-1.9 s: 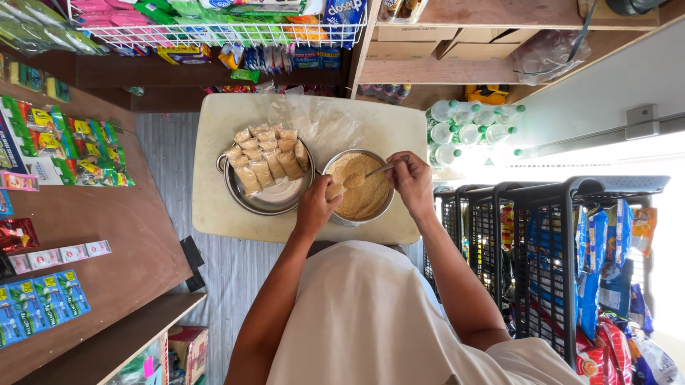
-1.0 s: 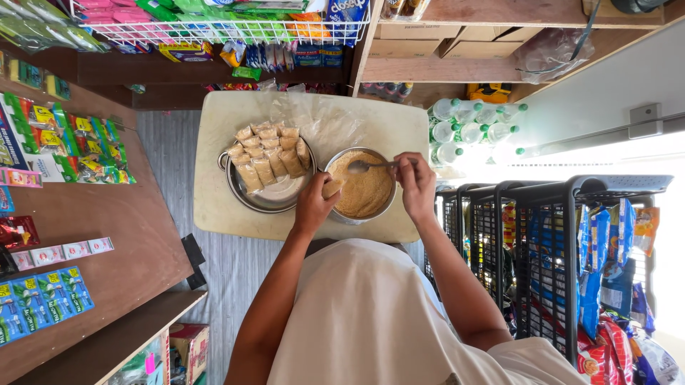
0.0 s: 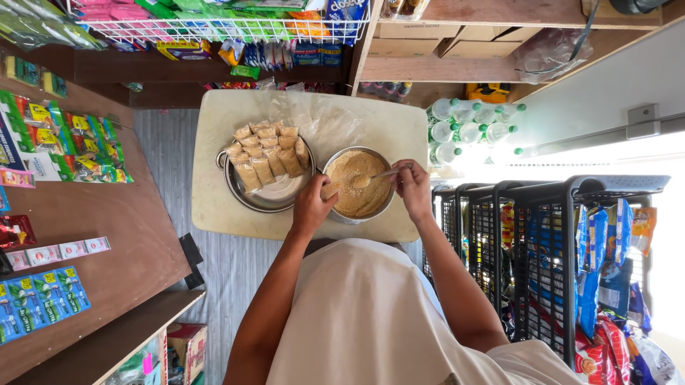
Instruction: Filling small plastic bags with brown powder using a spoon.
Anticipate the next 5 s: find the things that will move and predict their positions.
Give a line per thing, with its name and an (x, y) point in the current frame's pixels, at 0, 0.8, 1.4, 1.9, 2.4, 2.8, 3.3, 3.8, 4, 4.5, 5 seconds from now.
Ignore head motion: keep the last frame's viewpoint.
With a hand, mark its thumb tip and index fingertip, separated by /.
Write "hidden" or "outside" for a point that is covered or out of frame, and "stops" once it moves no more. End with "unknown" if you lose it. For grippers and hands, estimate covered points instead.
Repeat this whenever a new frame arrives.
metal spoon: (377, 176) (360, 178) (371, 170) (357, 184) (368, 181) (375, 172) (372, 176) (347, 189) (348, 187) (367, 165) (357, 176)
right hand: (402, 166)/(394, 168) (378, 168)/(371, 170) (395, 161)/(390, 162) (365, 179)/(362, 180) (391, 172)/(383, 173) (404, 158)/(395, 162) (398, 161)/(388, 165) (356, 195)/(350, 189) (363, 193)/(357, 189) (384, 161)/(378, 161) (358, 172)/(355, 172)

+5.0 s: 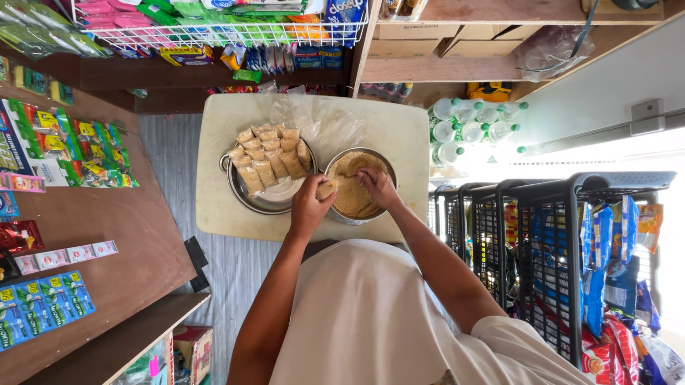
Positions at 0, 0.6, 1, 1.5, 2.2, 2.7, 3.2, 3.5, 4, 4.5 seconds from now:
metal spoon: (358, 176) (370, 176) (376, 171) (368, 177) (348, 185) (376, 178) hidden hidden hidden hidden
small clear plastic bag for powder: (326, 189) (327, 189) (333, 190) (337, 190) (336, 190) (332, 183) (344, 185) (348, 182) (355, 186) (365, 177)
left hand: (335, 189)/(324, 179) (337, 191)/(328, 180) (339, 192)/(331, 179) (342, 196)/(333, 179) (344, 193)/(335, 178) (341, 185)/(330, 174) (351, 188)/(339, 175) (360, 190)/(344, 172) (354, 182)/(355, 172) (364, 175)/(363, 168)
right hand: (359, 173)/(356, 173) (395, 165)/(385, 168) (406, 155)/(396, 161) (391, 164)/(383, 169) (364, 194)/(359, 188) (386, 173)/(383, 170) (365, 194)/(367, 176) (362, 194)/(361, 184) (375, 188)/(374, 182) (364, 191)/(361, 182)

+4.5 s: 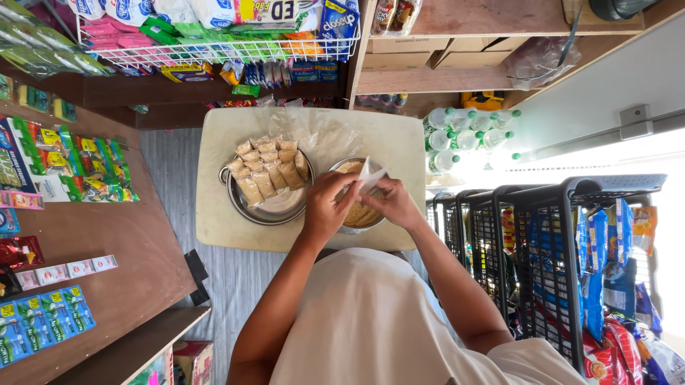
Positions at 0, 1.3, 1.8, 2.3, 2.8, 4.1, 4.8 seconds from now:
small clear plastic bag for powder: (360, 185) (358, 206) (358, 207) (348, 221) (334, 197) (334, 203) (268, 183)
left hand: (358, 183)/(357, 176) (353, 233)/(357, 211) (356, 231)/(359, 220) (335, 202)/(347, 192) (309, 194)/(340, 185) (330, 206)/(326, 200) (272, 191)/(270, 177)
right hand: (360, 199)/(357, 189) (363, 193)/(346, 188) (368, 185)/(349, 180) (352, 218)/(334, 200) (345, 228)/(335, 198) (351, 206)/(346, 194) (349, 203)/(344, 193)

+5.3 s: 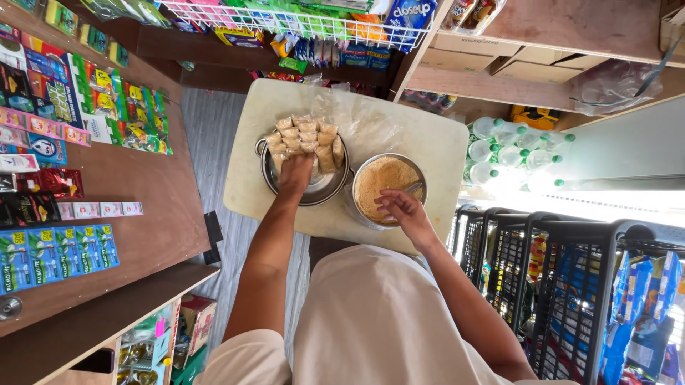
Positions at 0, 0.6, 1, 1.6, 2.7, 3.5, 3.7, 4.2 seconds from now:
small clear plastic bag for powder: (298, 156) (298, 168) (312, 165) (295, 164) stops
left hand: (310, 162)/(312, 158) (319, 182)/(306, 170) (318, 181)/(306, 171) (340, 192)/(334, 184) (372, 155)/(379, 147) (368, 144)/(374, 140) (366, 144)/(367, 141) (341, 182)/(345, 171)
right hand: (386, 202)/(381, 193) (383, 205)/(376, 198) (387, 207)/(381, 201) (407, 194)/(399, 192) (419, 196)/(415, 196) (419, 198)/(437, 186) (415, 202)/(429, 191) (416, 210)/(425, 198)

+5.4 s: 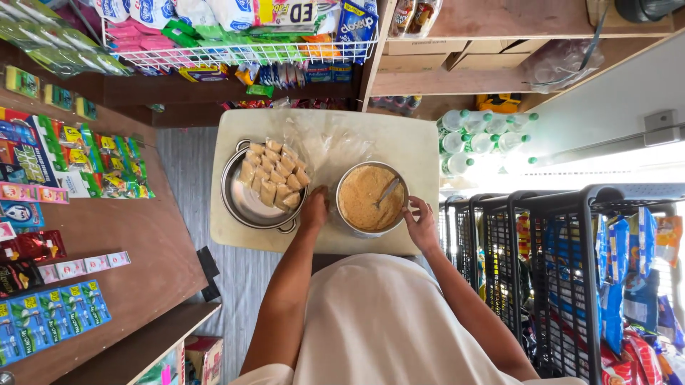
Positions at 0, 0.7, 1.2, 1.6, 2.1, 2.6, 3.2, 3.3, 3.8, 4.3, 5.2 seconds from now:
small clear plastic bag for powder: (325, 190) (325, 196) (359, 212) (362, 215) (361, 209) (372, 212) (371, 209) (371, 210) (361, 218) stops
left hand: (325, 201)/(327, 186) (333, 202)/(329, 197) (369, 221)/(359, 202) (367, 216)/(360, 203) (367, 216)/(360, 199) (385, 227)/(368, 193) (363, 215)/(359, 211) (365, 219)/(360, 215) (350, 236)/(347, 228) (368, 222)/(356, 197) (363, 220)/(355, 203)
right hand: (403, 208)/(410, 197) (383, 213)/(380, 207) (377, 212)/(372, 210) (370, 221)/(375, 218) (376, 217)/(378, 214) (392, 212)/(395, 202) (388, 217)/(389, 209) (384, 221)/(385, 212) (388, 209)/(383, 203) (372, 207)/(370, 200) (373, 223)/(373, 207)

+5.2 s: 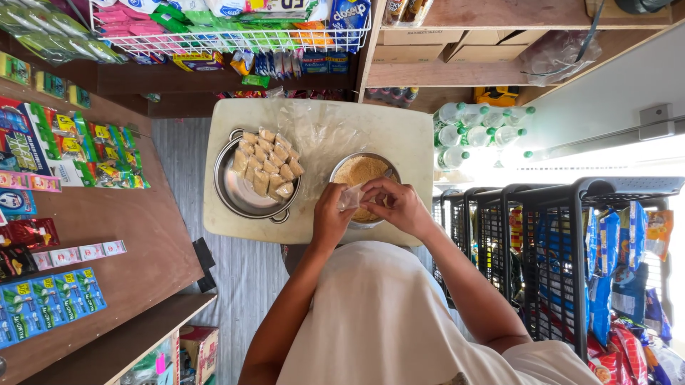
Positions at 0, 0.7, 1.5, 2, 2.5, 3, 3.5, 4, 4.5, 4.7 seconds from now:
metal spoon: (385, 174) (378, 184) (369, 193) (384, 176) (368, 181) (356, 186) (389, 166) (365, 189) (386, 171) (372, 176)
small clear plastic bag for powder: (352, 198) (329, 194) (324, 200) (338, 187) stops
left hand: (357, 205)/(349, 188) (333, 198)/(326, 187) (330, 201)/(321, 191) (336, 191)/(330, 181) (341, 190)/(336, 183) (349, 196)/(342, 182) (343, 197)/(334, 183) stops
right hand: (366, 206)/(366, 190) (385, 184)/(377, 179) (373, 193)/(368, 188) (400, 178)/(391, 171) (385, 182)/(378, 177) (369, 187)/(366, 180) (414, 159)/(407, 159) (375, 182)/(372, 184) (412, 160)/(404, 163) (395, 164)/(388, 166)

